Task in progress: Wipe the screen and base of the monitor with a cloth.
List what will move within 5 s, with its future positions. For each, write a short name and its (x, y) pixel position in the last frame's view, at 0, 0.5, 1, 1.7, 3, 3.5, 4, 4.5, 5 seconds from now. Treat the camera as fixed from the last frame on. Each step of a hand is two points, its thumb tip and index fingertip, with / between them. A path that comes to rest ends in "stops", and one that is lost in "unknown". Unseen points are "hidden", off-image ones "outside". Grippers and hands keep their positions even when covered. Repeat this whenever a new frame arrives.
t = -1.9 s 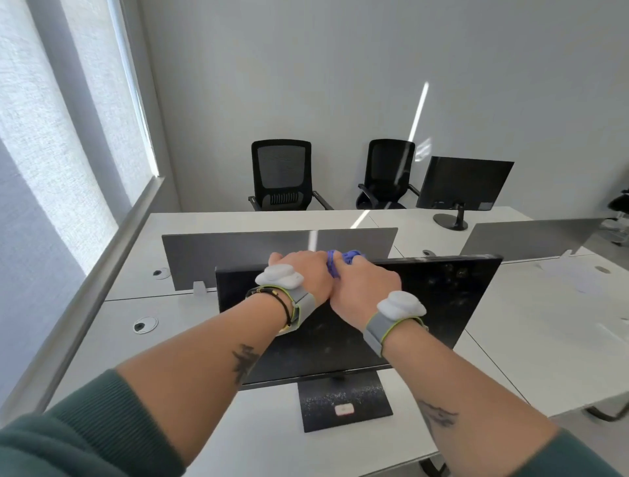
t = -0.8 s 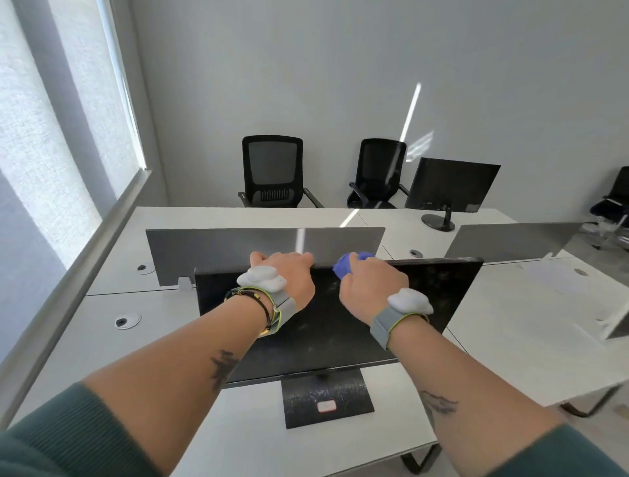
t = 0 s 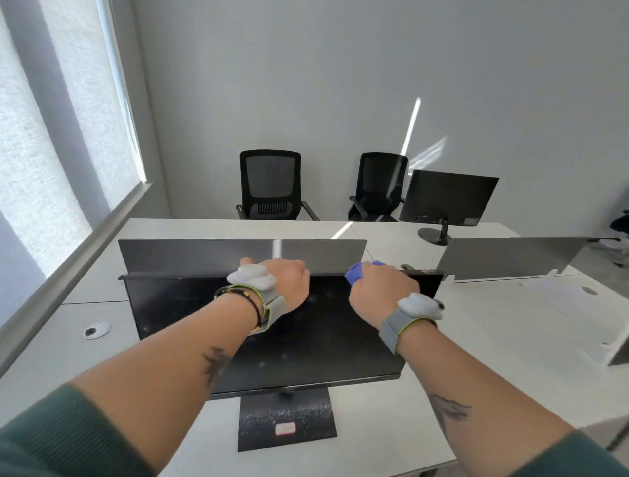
blue cloth: (358, 271) (473, 299) (411, 267) (415, 271) (436, 270) (414, 274) (419, 284) (404, 285) (432, 283)
left hand: (303, 264)/(292, 282) (329, 263)/(321, 277) (333, 262)/(320, 279) (340, 266)/(326, 283) stops
right hand: (365, 279)/(361, 274) (477, 296)/(487, 305) (421, 271)/(421, 273) (426, 272)/(430, 276) (442, 275)/(457, 276) (420, 277)/(416, 276) (426, 285)/(428, 286) (410, 288)/(412, 292) (439, 291)/(437, 291)

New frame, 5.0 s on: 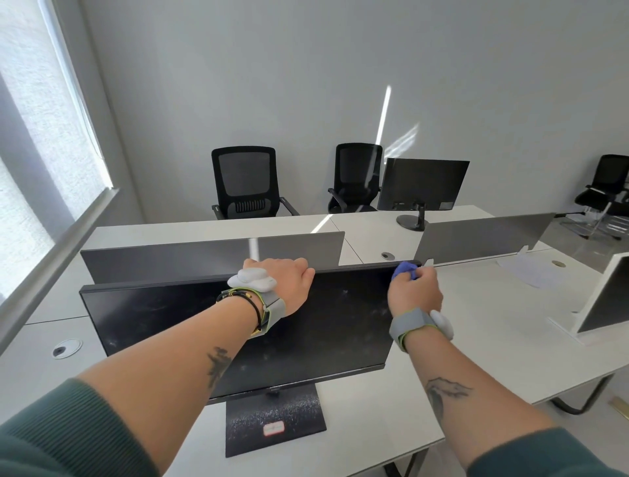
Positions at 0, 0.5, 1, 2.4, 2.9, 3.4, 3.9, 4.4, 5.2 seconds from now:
blue cloth: (406, 269) (388, 264) (368, 275) (326, 280) (336, 275) (274, 287) (248, 289) (252, 277) (268, 285)
left hand: (310, 261)/(296, 277) (310, 260)/(294, 276) (309, 261)/(292, 277) (309, 261)/(292, 275) (305, 261)/(293, 274) (233, 262)/(218, 283) (234, 264)/(225, 284) (235, 266)/(219, 287) (209, 265)/(191, 286)
right hand: (413, 278)/(412, 277) (398, 272)/(394, 273) (374, 277)/(375, 279) (328, 277)/(332, 283) (338, 273)/(340, 279) (277, 285)/(280, 288) (246, 288)/(249, 294) (253, 278)/(256, 271) (273, 285)/(274, 293)

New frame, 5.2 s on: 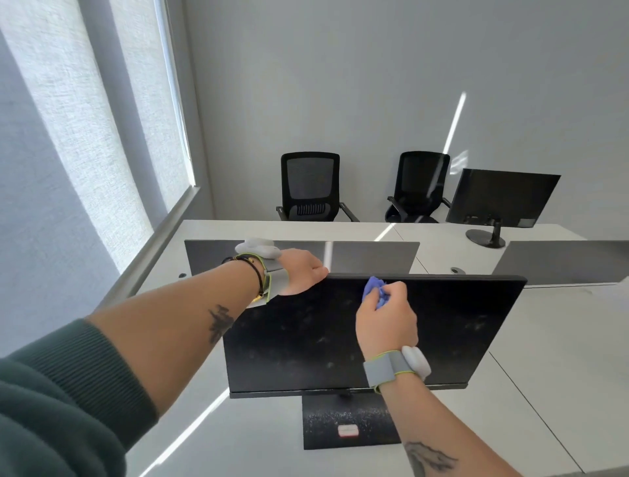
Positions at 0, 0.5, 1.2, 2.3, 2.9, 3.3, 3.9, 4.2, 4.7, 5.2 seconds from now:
blue cloth: (374, 289) (270, 289) (285, 285) (227, 314) (231, 286) (232, 287) (223, 316) (231, 295) (230, 295) (227, 284)
left hand: (321, 264)/(304, 282) (264, 265)/(251, 283) (251, 270)/(250, 280) (239, 265)/(249, 287) (232, 276)/(231, 289) (227, 279)/(229, 292) (223, 267)/(216, 287) (227, 278)/(224, 294) (222, 277)/(220, 290) (223, 281)/(230, 290)
right hand: (379, 289)/(381, 297) (276, 292)/(277, 302) (287, 285)/(287, 295) (229, 309)/(238, 318) (230, 289)/(237, 294) (228, 292)/(233, 299) (220, 318)/(229, 315) (225, 298)/(229, 303) (229, 298)/(232, 302) (224, 286)/(230, 288)

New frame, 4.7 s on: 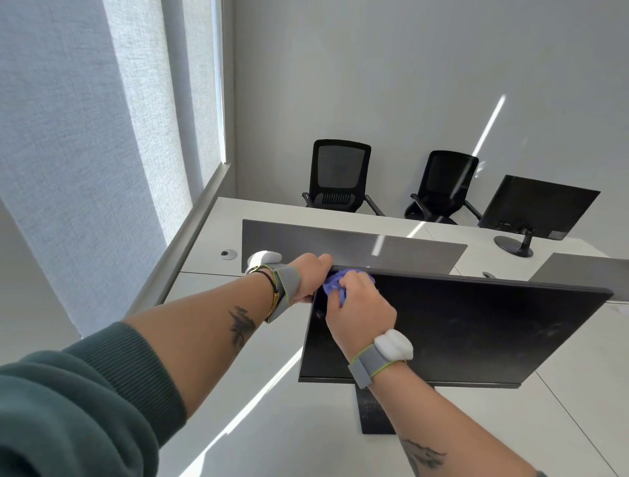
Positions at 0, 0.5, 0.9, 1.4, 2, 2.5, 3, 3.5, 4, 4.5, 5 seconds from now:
blue cloth: (339, 282) (336, 271) (356, 271) (326, 298) (319, 320) (322, 322) (316, 322) (325, 319) (324, 312) (340, 271) (334, 308)
left hand: (324, 263)/(326, 276) (323, 267)/(330, 277) (326, 264)/(332, 275) (333, 258)/(334, 286) (325, 258)/(327, 287) (322, 256)/(322, 279) (327, 260)/(330, 282) (322, 264)/(328, 283) (322, 264)/(327, 285) (319, 262)/(329, 284) (334, 256)/(333, 292)
right hand: (339, 285)/(341, 290) (336, 273)/(335, 275) (357, 282)/(358, 283) (321, 312)/(326, 306) (317, 334)/(322, 326) (317, 326)/(321, 323) (313, 341)/(316, 328) (320, 331)/(325, 324) (322, 315)/(325, 315) (341, 275)/(339, 276) (326, 313)/(333, 313)

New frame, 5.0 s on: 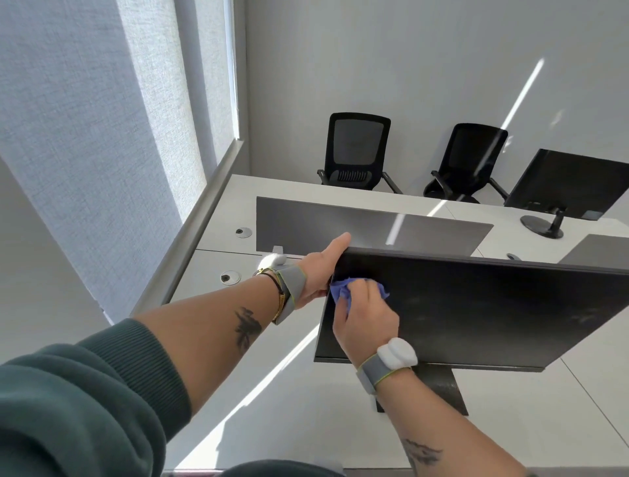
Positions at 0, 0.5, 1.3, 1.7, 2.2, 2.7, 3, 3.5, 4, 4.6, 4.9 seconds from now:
blue cloth: (352, 289) (349, 309) (336, 337) (333, 360) (328, 360) (336, 379) (343, 378) (311, 374) (356, 376) (299, 390) (345, 368)
left hand: (353, 235)/(351, 272) (338, 296)/(338, 298) (326, 326)/(341, 313) (327, 339)/(320, 339) (328, 340)/(319, 335) (328, 340)/(319, 333) (328, 340)/(321, 337) (324, 338)/(317, 330) (324, 338)/(321, 334) (327, 336)/(318, 325) (334, 335)/(319, 330)
right hand: (343, 294)/(350, 294) (340, 310)/(343, 305) (326, 350)/(331, 342) (332, 395)/(331, 370) (320, 368)/(323, 374) (344, 359)/(330, 374) (346, 356)/(338, 378) (321, 358)/(318, 372) (365, 358)/(361, 371) (302, 365)/(302, 379) (352, 359)/(348, 362)

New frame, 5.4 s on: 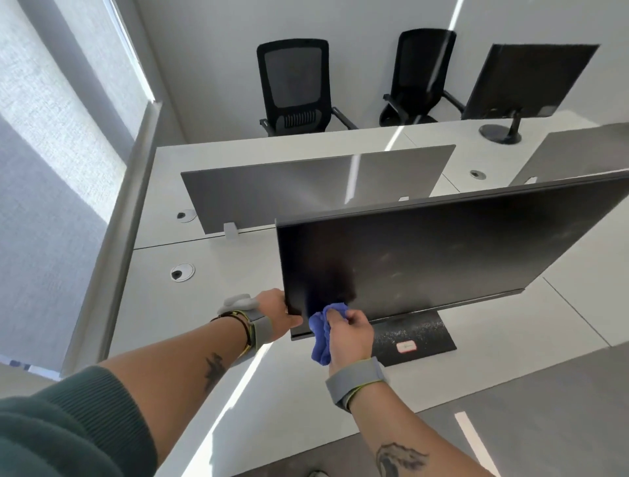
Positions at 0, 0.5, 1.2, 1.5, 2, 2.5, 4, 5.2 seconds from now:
blue cloth: (323, 331) (325, 334) (333, 279) (334, 285) (342, 281) (347, 302) (376, 255) (401, 272)
left hand: (302, 318)/(291, 316) (313, 239)/(314, 234) (338, 197)/(330, 214) (338, 199)/(330, 214) (338, 199)/(328, 213) (336, 200)/(326, 215) (358, 189)/(333, 214) (389, 194)/(362, 214)
right hand: (328, 317)/(330, 322) (339, 321)/(335, 328) (347, 263)/(344, 271) (351, 269)/(347, 273) (361, 262)/(357, 261) (364, 280)/(362, 285) (383, 248)/(392, 236) (375, 291)/(397, 263)

